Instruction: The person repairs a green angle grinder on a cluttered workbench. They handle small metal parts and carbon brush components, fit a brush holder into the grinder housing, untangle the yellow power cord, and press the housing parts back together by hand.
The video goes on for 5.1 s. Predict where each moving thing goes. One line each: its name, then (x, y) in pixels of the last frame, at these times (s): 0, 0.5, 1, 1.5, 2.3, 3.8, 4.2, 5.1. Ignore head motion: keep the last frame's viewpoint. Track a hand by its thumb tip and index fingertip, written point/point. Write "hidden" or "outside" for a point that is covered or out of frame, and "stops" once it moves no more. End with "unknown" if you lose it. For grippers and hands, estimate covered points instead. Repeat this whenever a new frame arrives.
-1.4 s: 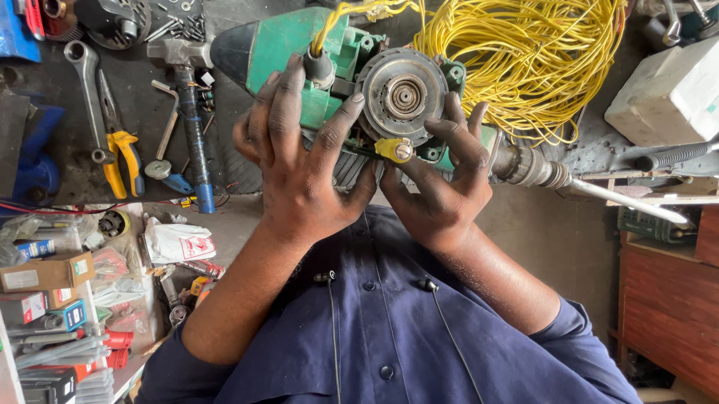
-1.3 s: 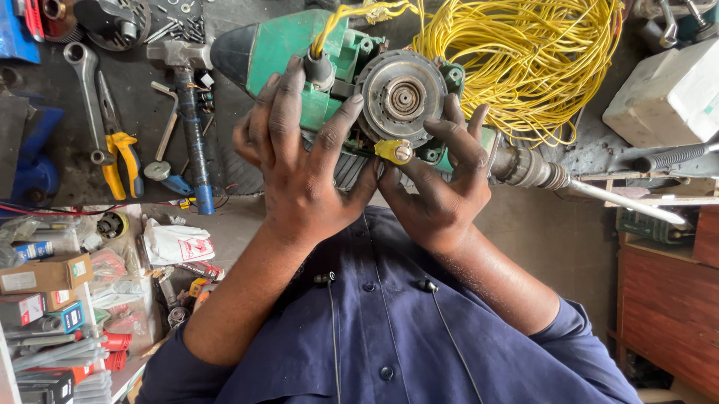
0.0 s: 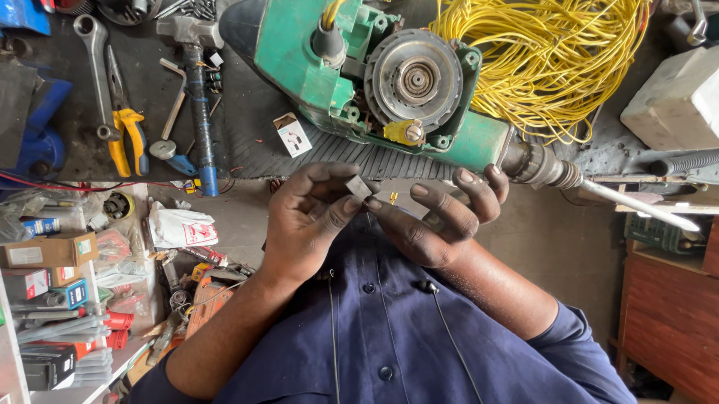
carbon brush with copper lead: (358, 189) (354, 202) (349, 206) (350, 205) (348, 192) outside outside outside
left hand: (354, 204)/(354, 169) (350, 217)/(343, 186) (356, 227)/(330, 190) (355, 226)/(334, 187) (352, 216)/(329, 184) (5, 123)/outside outside outside
right hand: (369, 205)/(374, 217) (360, 213)/(371, 217) (356, 216)/(362, 210) (357, 220)/(368, 206) (370, 200)/(356, 212) (50, 142)/outside (16, 143)/outside outside

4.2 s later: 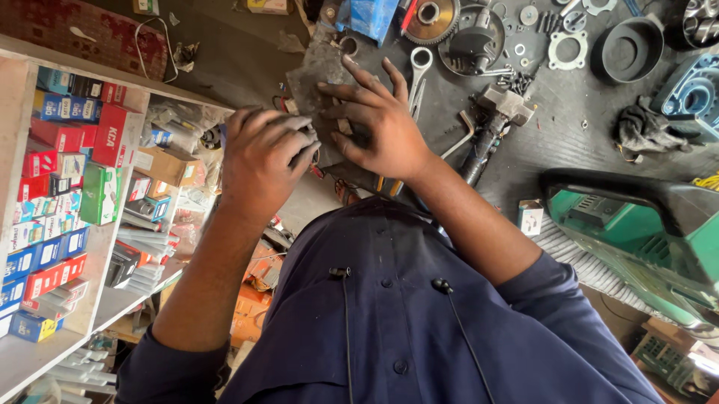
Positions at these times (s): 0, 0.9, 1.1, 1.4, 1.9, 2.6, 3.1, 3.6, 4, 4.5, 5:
green power tool with chisel bit: (661, 241) (661, 241) (661, 241) (661, 241) (661, 241) (661, 241) (661, 241) (661, 241) (661, 241) (672, 238) (677, 241)
carbon brush with copper lead: (310, 135) (317, 137) (307, 106) (302, 101) (306, 111) (336, 158) (468, 255) (566, 294) (623, 284) (631, 278) hidden
left hand: (347, 117)/(337, 108) (362, 113)/(351, 106) (364, 88)/(345, 88) (358, 85)/(345, 78) (358, 99)/(353, 98) (341, 172)/(336, 163) (464, 251)/(469, 241) (554, 286)/(561, 283) (593, 284)/(620, 288) (657, 284)/(704, 294) (667, 269)/outside
right hand: (315, 133)/(298, 101) (309, 128)/(314, 108) (309, 131)/(311, 109) (311, 133)/(317, 111) (312, 133)/(312, 113) (350, 162)/(343, 138) (453, 268)/(470, 262) (558, 304)/(583, 309) (607, 292)/(622, 300) (618, 282)/(633, 290) (622, 282)/(635, 291)

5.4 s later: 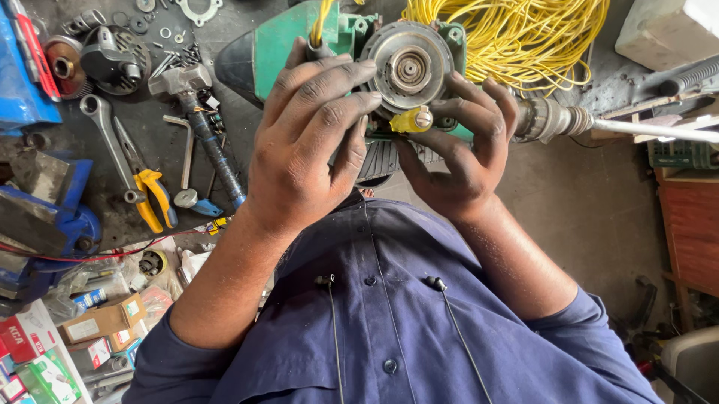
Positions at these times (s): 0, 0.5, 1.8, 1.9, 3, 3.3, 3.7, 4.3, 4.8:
small yellow screwdriver: (412, 120) (415, 119) (377, 186) (377, 187) (398, 176) (398, 169) (379, 167) (432, 159) (431, 163)
left hand: (364, 116)/(373, 93) (381, 120)/(404, 61) (365, 164)/(391, 119) (367, 158)/(392, 117) (415, 145)/(407, 132) (406, 138)/(397, 128) (427, 137)/(413, 139) (416, 138)/(402, 112) (407, 150)/(403, 117)
right hand: (398, 134)/(420, 131) (408, 129)/(444, 98) (413, 124)/(424, 117) (417, 121)/(426, 117) (437, 124)/(460, 103) (459, 122)/(478, 98) (488, 126)/(508, 95) (456, 137)/outside (449, 142)/(481, 13)

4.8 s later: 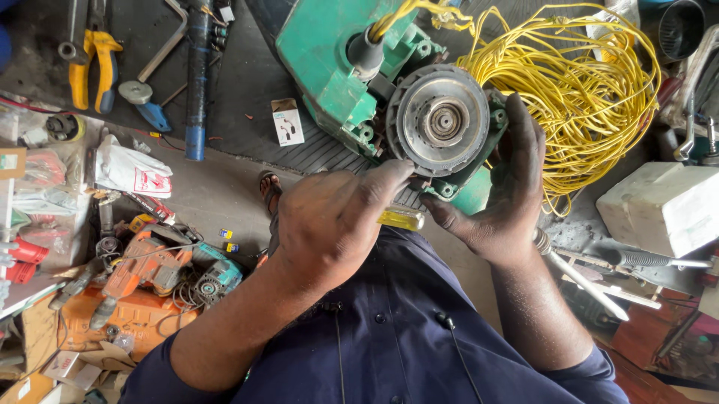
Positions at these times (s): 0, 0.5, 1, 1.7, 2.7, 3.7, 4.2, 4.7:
small yellow screwdriver: (401, 218) (359, 194) (378, 196) (383, 195) (374, 197) (383, 207) (354, 195) (365, 191)
left hand: (386, 187)/(400, 158) (404, 183)/(389, 172) (396, 189)/(388, 176) (399, 179)/(400, 172) (414, 185)/(393, 182) (414, 193)/(399, 183) (400, 189)/(395, 187) (405, 182)/(397, 183)
right hand: (425, 200)/(519, 109) (425, 203)/(516, 113) (432, 209)/(515, 112) (442, 212)/(525, 110) (443, 214)/(524, 115) (441, 215)/(520, 117) (435, 212)/(514, 113) (422, 195)/(441, 184)

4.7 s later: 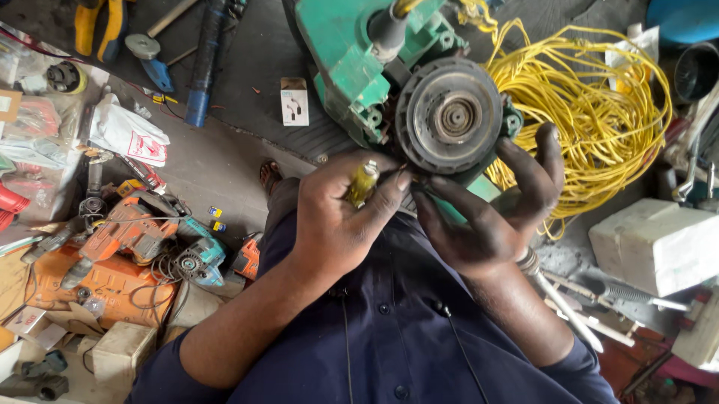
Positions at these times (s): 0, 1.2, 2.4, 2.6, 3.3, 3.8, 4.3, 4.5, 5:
green power tool with chisel bit: (413, 99) (407, 115) (395, 131) (393, 132) (386, 136) (385, 134) (395, 129) (410, 116) (433, 95)
small yellow screwdriver: (363, 183) (360, 200) (346, 197) (344, 198) (341, 206) (343, 209) (356, 204) (370, 191) (237, 77)
left hand: (404, 180)/(396, 180) (399, 186)/(383, 183) (392, 199)/(394, 203) (390, 201)/(394, 200) (385, 205)/(388, 200) (386, 205)/(380, 208) (397, 202)/(398, 202) (407, 192)/(401, 204) (260, 77)/outside
right hand: (419, 197)/(440, 188) (394, 204)/(518, 126) (391, 209)/(403, 172) (389, 212)/(400, 180) (385, 214)/(392, 187) (384, 215)/(398, 179) (387, 215)/(410, 168) (393, 202)/(418, 154) (416, 181)/(541, 115)

